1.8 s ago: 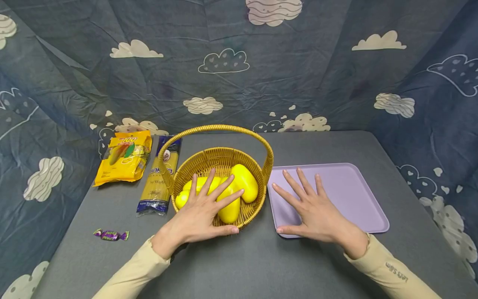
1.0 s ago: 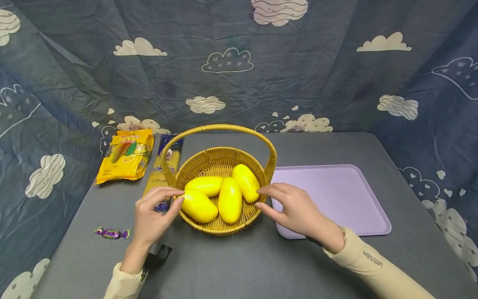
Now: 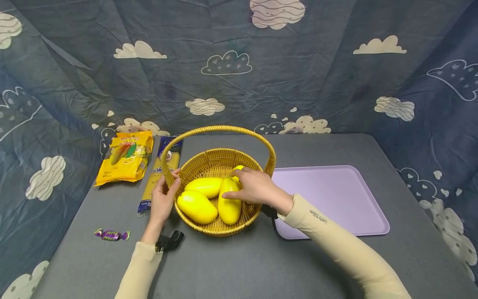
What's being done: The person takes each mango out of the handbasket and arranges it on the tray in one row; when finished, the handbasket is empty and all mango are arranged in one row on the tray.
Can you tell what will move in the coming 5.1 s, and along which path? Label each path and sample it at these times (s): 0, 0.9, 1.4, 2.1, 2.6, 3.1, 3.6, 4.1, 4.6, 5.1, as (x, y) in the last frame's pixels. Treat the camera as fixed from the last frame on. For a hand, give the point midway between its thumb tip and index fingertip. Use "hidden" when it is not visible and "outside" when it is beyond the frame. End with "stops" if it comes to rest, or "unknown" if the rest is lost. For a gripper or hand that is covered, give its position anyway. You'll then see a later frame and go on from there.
yellow mango: (229, 202) (230, 202) (229, 202) (229, 205) (226, 207) (225, 207) (227, 205) (229, 194) (233, 191) (246, 192)
right hand: (234, 184) (234, 186) (235, 189) (230, 192) (228, 195) (228, 196) (229, 194) (232, 183) (240, 182) (255, 183)

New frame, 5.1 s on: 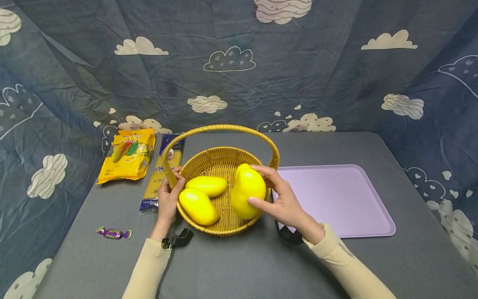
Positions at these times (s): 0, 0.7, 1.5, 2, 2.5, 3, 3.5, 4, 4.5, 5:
yellow mango: (249, 194) (281, 191) (300, 183) (298, 184) (293, 188) (291, 191) stops
right hand: (258, 184) (294, 180) (315, 172) (308, 172) (301, 174) (299, 177) stops

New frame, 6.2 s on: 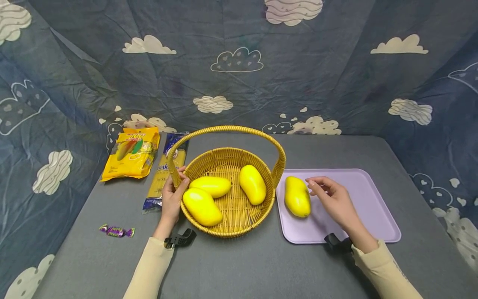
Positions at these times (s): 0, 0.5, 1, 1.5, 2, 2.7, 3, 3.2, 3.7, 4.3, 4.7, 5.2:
yellow mango: (252, 184) (252, 184) (252, 184) (252, 184) (253, 186) (251, 186) (250, 187) (248, 189) (247, 190) (245, 192) (245, 194) (242, 196)
right hand: (314, 182) (288, 191) (257, 191) (243, 177) (242, 171) (244, 176) (245, 177) (245, 178) (244, 179) (243, 181) (243, 184) (240, 185)

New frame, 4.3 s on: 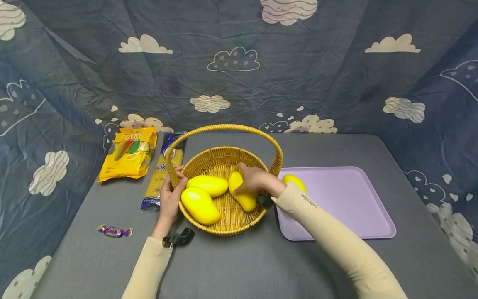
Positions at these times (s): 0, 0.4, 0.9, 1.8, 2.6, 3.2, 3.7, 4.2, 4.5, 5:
yellow mango: (243, 191) (243, 193) (240, 195) (243, 190) (256, 187) (294, 176) (315, 170) (325, 173) (325, 177) (323, 184)
right hand: (241, 180) (240, 183) (237, 183) (244, 179) (264, 183) (307, 169) (329, 164) (337, 165) (337, 168) (333, 173)

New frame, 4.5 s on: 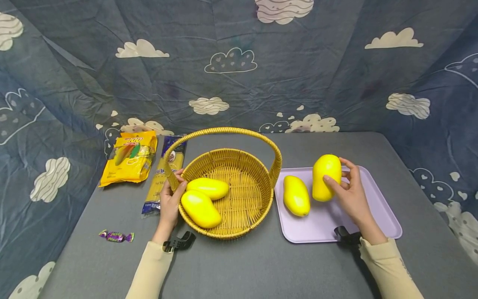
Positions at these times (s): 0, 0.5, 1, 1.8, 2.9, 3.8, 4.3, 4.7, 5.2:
yellow mango: (326, 178) (325, 185) (322, 189) (319, 192) stops
right hand: (338, 168) (335, 173) (331, 177) (328, 180) (331, 182) (336, 183) (308, 188) (277, 191) (237, 185)

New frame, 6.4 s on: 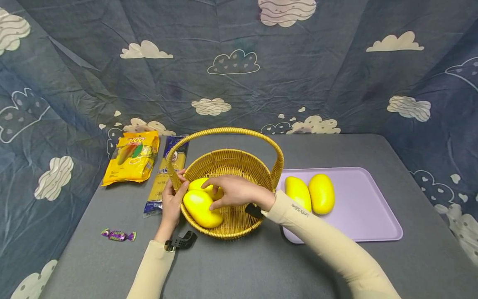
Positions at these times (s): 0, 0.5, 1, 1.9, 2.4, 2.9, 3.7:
yellow mango: (203, 209) (203, 209) (211, 216) (213, 217) (216, 214) (219, 205) (225, 186)
right hand: (214, 198) (210, 201) (213, 207) (214, 211) (215, 210) (218, 199) (229, 180)

